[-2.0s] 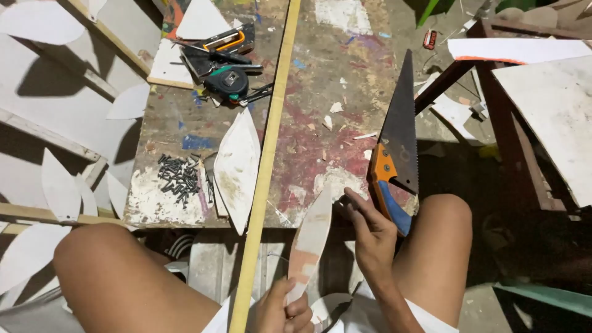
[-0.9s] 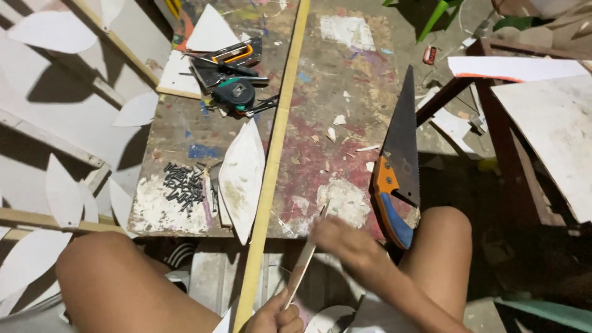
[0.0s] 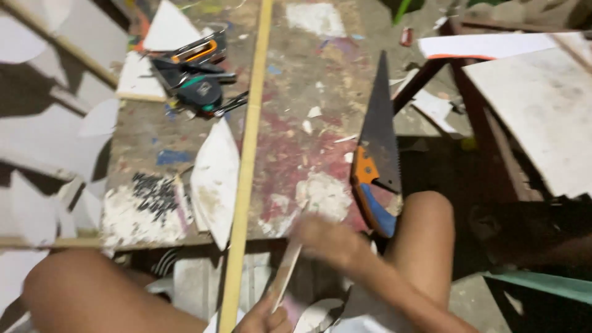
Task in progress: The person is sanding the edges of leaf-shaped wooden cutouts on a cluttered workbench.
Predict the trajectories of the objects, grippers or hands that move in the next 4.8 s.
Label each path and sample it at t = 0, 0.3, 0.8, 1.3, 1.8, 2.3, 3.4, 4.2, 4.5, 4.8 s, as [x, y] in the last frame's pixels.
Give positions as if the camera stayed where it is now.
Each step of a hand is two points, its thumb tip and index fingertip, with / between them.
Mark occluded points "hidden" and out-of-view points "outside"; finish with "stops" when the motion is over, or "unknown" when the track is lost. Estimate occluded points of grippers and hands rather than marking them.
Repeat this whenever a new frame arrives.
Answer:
white leaf-shaped cutout with orange patches: [288, 262] [294, 255] [294, 256] [292, 255] [295, 251] [299, 261] [297, 264] [293, 268] [292, 268] [299, 266]
left hand: [273, 293]/[284, 272] [272, 295]/[288, 270] [275, 293]/[291, 271] [273, 292]/[277, 302] [275, 291]/[290, 270] [284, 293]/[281, 309] [277, 293]/[280, 304] [292, 292]/[285, 304] [291, 289]/[287, 302] [294, 292]/[290, 305]
right hand: [310, 256]/[301, 240] [310, 222]/[295, 212] [304, 228]/[292, 212] [325, 207]/[300, 199] [319, 209]/[306, 195] [316, 249]/[301, 239] [318, 262]/[295, 254] [308, 263]/[296, 237] [310, 247]/[286, 237] [326, 237]/[300, 230]

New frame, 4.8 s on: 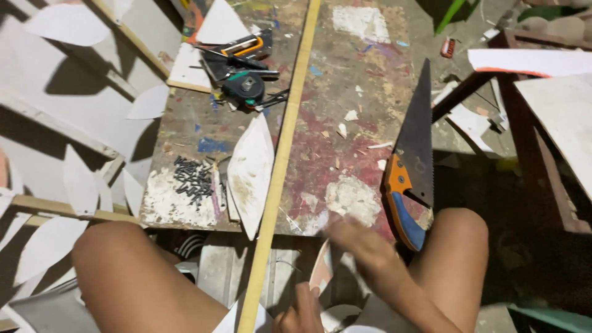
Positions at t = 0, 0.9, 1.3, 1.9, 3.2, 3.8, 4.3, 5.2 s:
white leaf-shaped cutout with orange patches: [323, 265] [329, 265] [328, 263] [326, 257] [319, 261] [322, 261] [327, 262] [332, 247]
left hand: [316, 289]/[311, 301] [329, 293]/[318, 292] [326, 273]/[328, 255] [322, 276]/[320, 258] [321, 277]/[323, 275] [318, 280]/[319, 256] [318, 283]/[322, 254] [320, 272]/[327, 269]
right hand: [355, 239]/[331, 228] [346, 239]/[334, 230] [342, 243]/[333, 229] [346, 244]/[335, 229] [345, 240]/[331, 228] [338, 253]/[327, 243] [336, 267]/[325, 258] [352, 228]/[339, 213]

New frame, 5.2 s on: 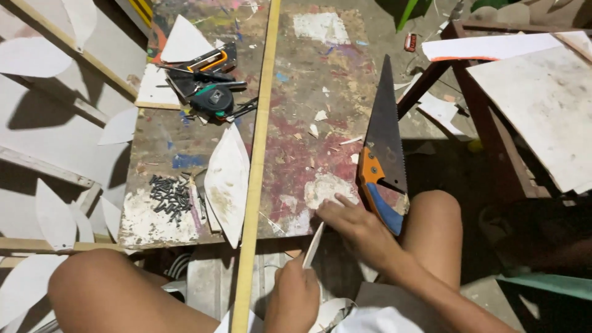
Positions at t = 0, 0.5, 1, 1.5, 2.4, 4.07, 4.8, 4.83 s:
white leaf-shaped cutout with orange patches: [314, 245] [314, 245] [296, 240] [305, 250] [322, 261] [314, 270] [315, 258] [315, 257]
small dark sandpaper piece: hidden [322, 213] [308, 223] [322, 231] hidden hidden hidden hidden
left hand: [305, 271]/[313, 268] [302, 273]/[308, 279] [285, 236]/[299, 240] [283, 243]/[298, 240] [310, 257]/[325, 265] [309, 259]/[311, 276] [306, 258]/[307, 285] [306, 258]/[307, 285]
right hand: [331, 224]/[316, 211] [347, 213]/[323, 205] [314, 236]/[300, 224] [333, 246]/[319, 235] [359, 210]/[344, 217] [340, 255]/[325, 240] [338, 240]/[329, 210] [340, 237]/[329, 209]

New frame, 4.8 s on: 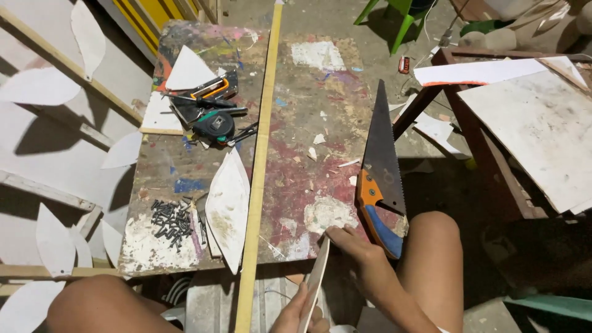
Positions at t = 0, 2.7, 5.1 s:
right hand: [340, 259]/[327, 232] [342, 260]/[325, 244] [384, 248]/[362, 223]

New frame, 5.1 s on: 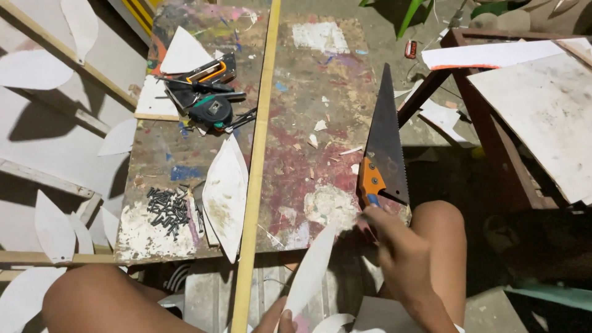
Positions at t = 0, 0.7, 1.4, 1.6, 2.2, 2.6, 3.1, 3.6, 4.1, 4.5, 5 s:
white leaf-shaped cutout with orange patches: [311, 273] [315, 272] [314, 267] [314, 271] [307, 272] [317, 276] [315, 267] [314, 268] [300, 263] [297, 262] [305, 234]
small dark sandpaper piece: hidden [335, 242] [318, 280] [331, 251] [308, 249] [327, 230] [322, 257] [324, 257] [303, 245] [297, 233] [338, 222]
left hand: [287, 311]/[286, 298] [291, 293]/[298, 274] [292, 290]/[301, 268] [291, 291]/[296, 272] [292, 290]/[297, 262] [286, 280]/[297, 273] [264, 282]/[317, 288] [284, 284]/[309, 302] [301, 314]/[304, 314] [303, 309]/[301, 313] [276, 263]/[290, 259]
right hand: [389, 240]/[366, 214] [340, 238]/[341, 237] [332, 291]/[325, 281] [349, 264]/[335, 255] [319, 258]/[314, 249] [332, 231]/[339, 239] [330, 269]/[322, 259] [336, 258]/[337, 257] [327, 264]/[307, 263] [308, 240]/[300, 246] [349, 223]/[348, 206]

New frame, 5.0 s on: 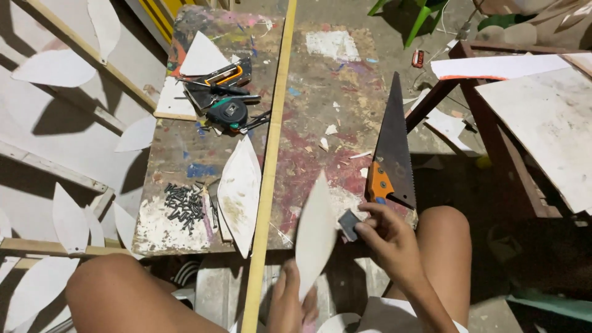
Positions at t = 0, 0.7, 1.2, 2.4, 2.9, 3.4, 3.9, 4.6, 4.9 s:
white leaf-shaped cutout with orange patches: [315, 236] [326, 181] stops
small dark sandpaper piece: [350, 225] [335, 274] [368, 262] [326, 228] [319, 240] [321, 240] [323, 235] [311, 249] [303, 250]
white leaf-shaped cutout with brown stains: [240, 195] [240, 195] [236, 193] [316, 267] [314, 257] [312, 258] [315, 255] [312, 256] [312, 258]
left hand: [289, 262]/[301, 260] [323, 277]/[323, 274] [242, 239]/[219, 230] [311, 284]/[318, 273] [309, 280]/[307, 267] [306, 281]/[310, 266] [308, 279]/[310, 264] [306, 278]/[310, 265] [306, 278]/[306, 260]
right hand: [361, 225]/[359, 209] [346, 271]/[344, 277] [370, 265]/[370, 262] [333, 240]/[326, 225] [338, 244]/[316, 234] [334, 243]/[319, 233] [330, 248]/[323, 230] [317, 264]/[309, 247] [299, 295]/[304, 244]

